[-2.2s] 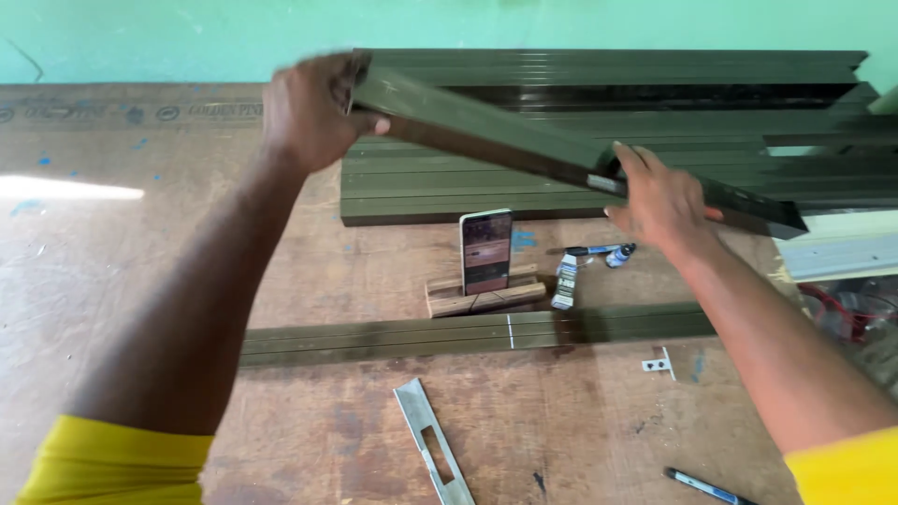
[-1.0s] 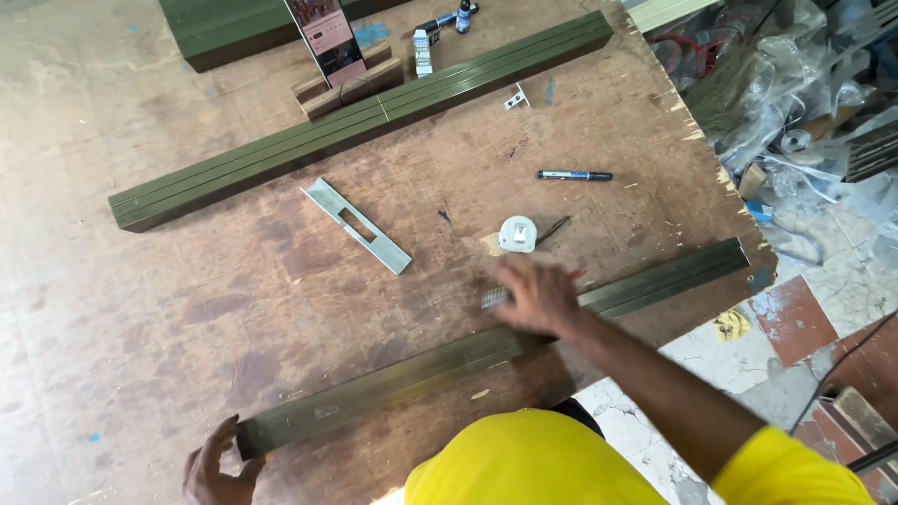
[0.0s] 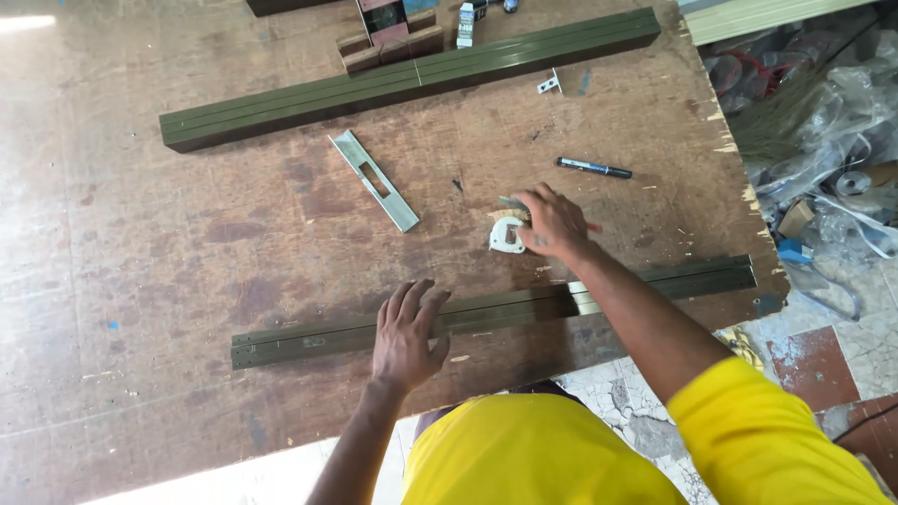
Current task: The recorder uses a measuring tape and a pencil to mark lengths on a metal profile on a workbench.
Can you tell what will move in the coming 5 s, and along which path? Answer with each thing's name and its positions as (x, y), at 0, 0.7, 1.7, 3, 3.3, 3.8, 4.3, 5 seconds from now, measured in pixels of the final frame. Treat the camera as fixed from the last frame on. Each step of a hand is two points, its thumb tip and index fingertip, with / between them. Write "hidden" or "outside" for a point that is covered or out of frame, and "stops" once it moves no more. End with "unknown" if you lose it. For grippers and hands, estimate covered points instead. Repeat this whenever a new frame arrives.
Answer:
pair of dark bronze metal profiles: (498, 311) (469, 312) (469, 312) (397, 292) (422, 303) (431, 302) (442, 294) (442, 294)
white and blue tape measure: (507, 236) (482, 295) (570, 296) (666, 262) (747, 255) (750, 262) (730, 266) (747, 263)
thin marking blade with red end: (550, 215) (528, 195) stops
left hand: (442, 334)/(442, 291) (471, 292)/(472, 288) (271, 311)/(259, 289) (366, 319)/(366, 279) (364, 334)/(364, 295) (360, 339)/(360, 300) (376, 344)/(366, 298) (445, 379)/(436, 323)
right hand: (524, 232)/(518, 195) (486, 315)/(455, 276) (569, 280)/(567, 265) (637, 274)/(640, 268) (706, 273)/(709, 266) (704, 278)/(711, 270) (699, 279)/(710, 270) (707, 279)/(718, 270)

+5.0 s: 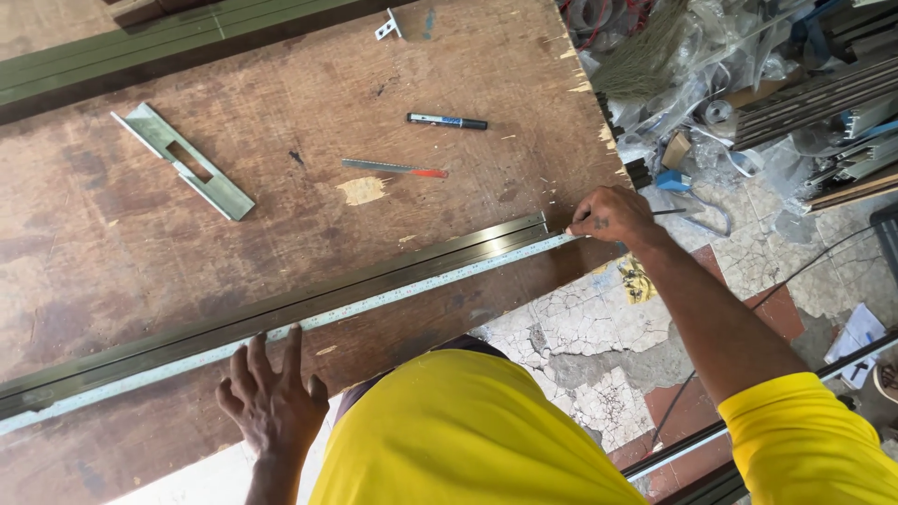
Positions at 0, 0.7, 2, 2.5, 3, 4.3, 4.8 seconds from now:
white and blue tape measure: (586, 224) (596, 224) (567, 222) (576, 223) (580, 228) hidden (553, 249)
left hand: (316, 382)/(295, 328) (327, 381)/(309, 321) outside unknown
right hand: (570, 235)/(580, 225) (591, 225)/(591, 219) (557, 201)/(557, 197) (560, 229)/(566, 220) (572, 235)/(565, 225) unknown

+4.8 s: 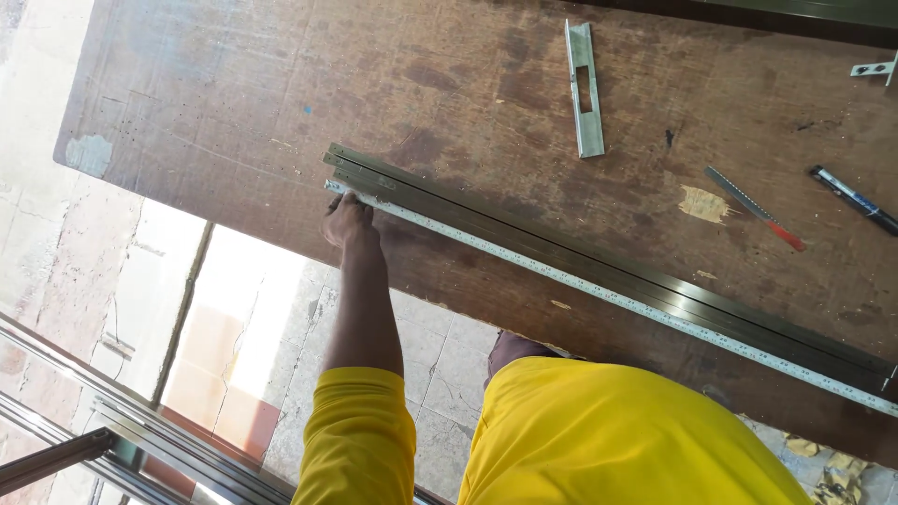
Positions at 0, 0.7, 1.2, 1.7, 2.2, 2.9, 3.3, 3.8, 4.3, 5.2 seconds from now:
white and blue tape measure: (887, 407) outside outside outside outside (632, 294) stops
thin marking blade with red end: (755, 209) (755, 209) (755, 209) (755, 209) (755, 209) (755, 209) (729, 196) (671, 234) (661, 246) (659, 248)
left hand: (349, 191)/(347, 194) (349, 175)/(330, 156) (437, 217)/(418, 192) (567, 327)/(601, 273) (569, 331)/(602, 275) (569, 326)/(602, 273) (569, 323)/(602, 274) (569, 322)/(600, 275) (570, 322)/(596, 279) (572, 319)/(596, 285)

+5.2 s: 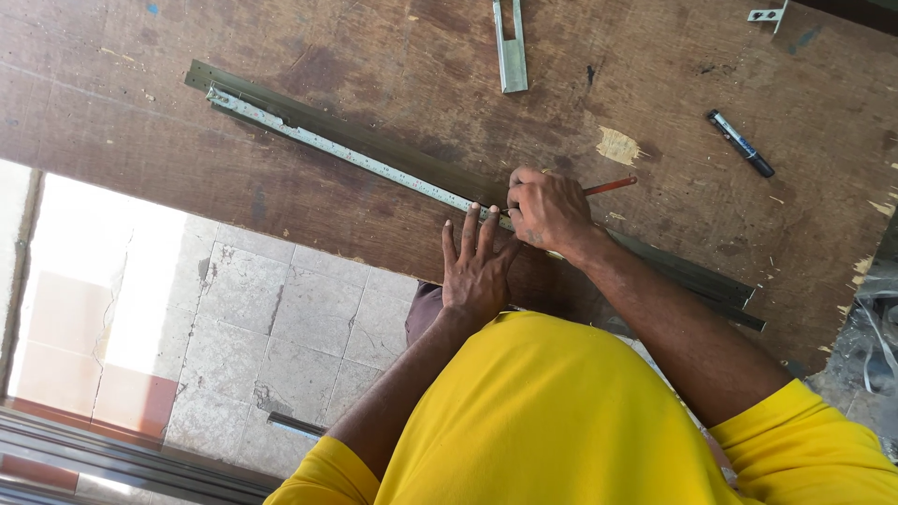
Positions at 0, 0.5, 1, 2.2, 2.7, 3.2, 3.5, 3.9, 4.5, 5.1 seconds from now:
pair of dark bronze metal profiles: (463, 189) (463, 189) (463, 189) (474, 186) (477, 185) (573, 216) (588, 213) (595, 218) (593, 219) (601, 224)
white and blue tape measure: (553, 248) (552, 235) (590, 173) (703, 153) stops
thin marking blade with red end: (581, 194) (612, 220) (673, 183) (721, 343) (705, 331) (725, 296) (721, 283) (723, 287) (717, 287) (716, 289)
silver slotted metal template: (508, 22) (508, 22) (508, 22) (508, 22) (508, 22) (508, 22) (508, 22) (518, 18) (571, 158) (583, 156)
left hand: (497, 272)/(520, 235) (502, 272)/(520, 236) (459, 236)/(459, 191) (474, 203)/(501, 154) (472, 202)/(502, 151) (553, 230)/(575, 187) (571, 187)/(575, 132) (523, 88)/(531, 59) (543, 237)/(581, 192) (572, 239)/(598, 201)
right hand: (513, 215)/(517, 211) (522, 229)/(532, 202) (582, 186)/(589, 161) (813, 331)/(786, 299) (798, 326)/(782, 294) (683, 268)/(721, 236) (642, 260)/(669, 216) stops

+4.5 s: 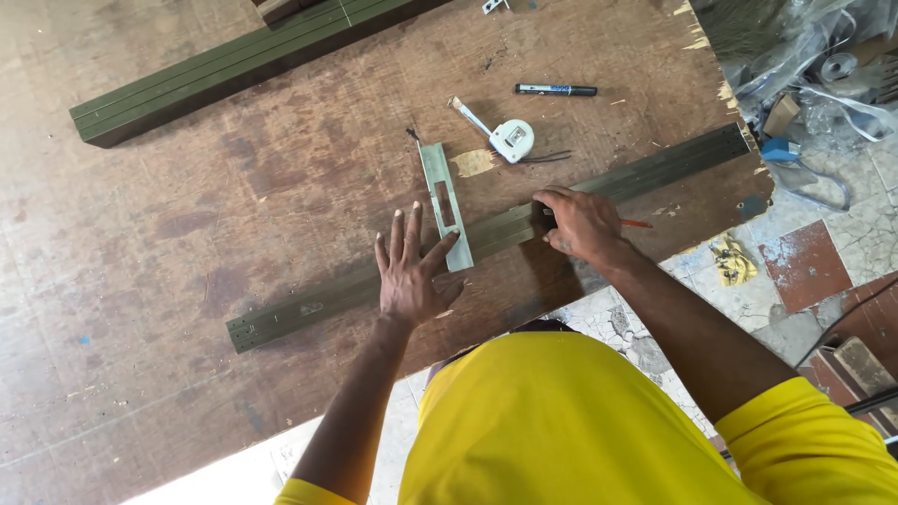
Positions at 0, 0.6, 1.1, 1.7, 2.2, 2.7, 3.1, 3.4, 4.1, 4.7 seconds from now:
thin marking blade with red end: (606, 219) (607, 221) (608, 221) (644, 293) (580, 286) (549, 247) (548, 245) (572, 291) (546, 240) (559, 250)
silver slotted metal template: (445, 205) (454, 195) (456, 195) (456, 196) (458, 193) stops
left hand: (460, 286)/(456, 234) (483, 268)/(477, 227) (485, 265)/(481, 232) stops
right hand: (552, 239)/(541, 196) (553, 240)/(542, 197) (554, 237)/(541, 195) (575, 288)/(578, 250) (568, 285)/(563, 272) (511, 241)/(505, 219) (511, 240)/(504, 219) (533, 288)/(531, 281) (508, 238)/(500, 219) (524, 266)/(528, 253)

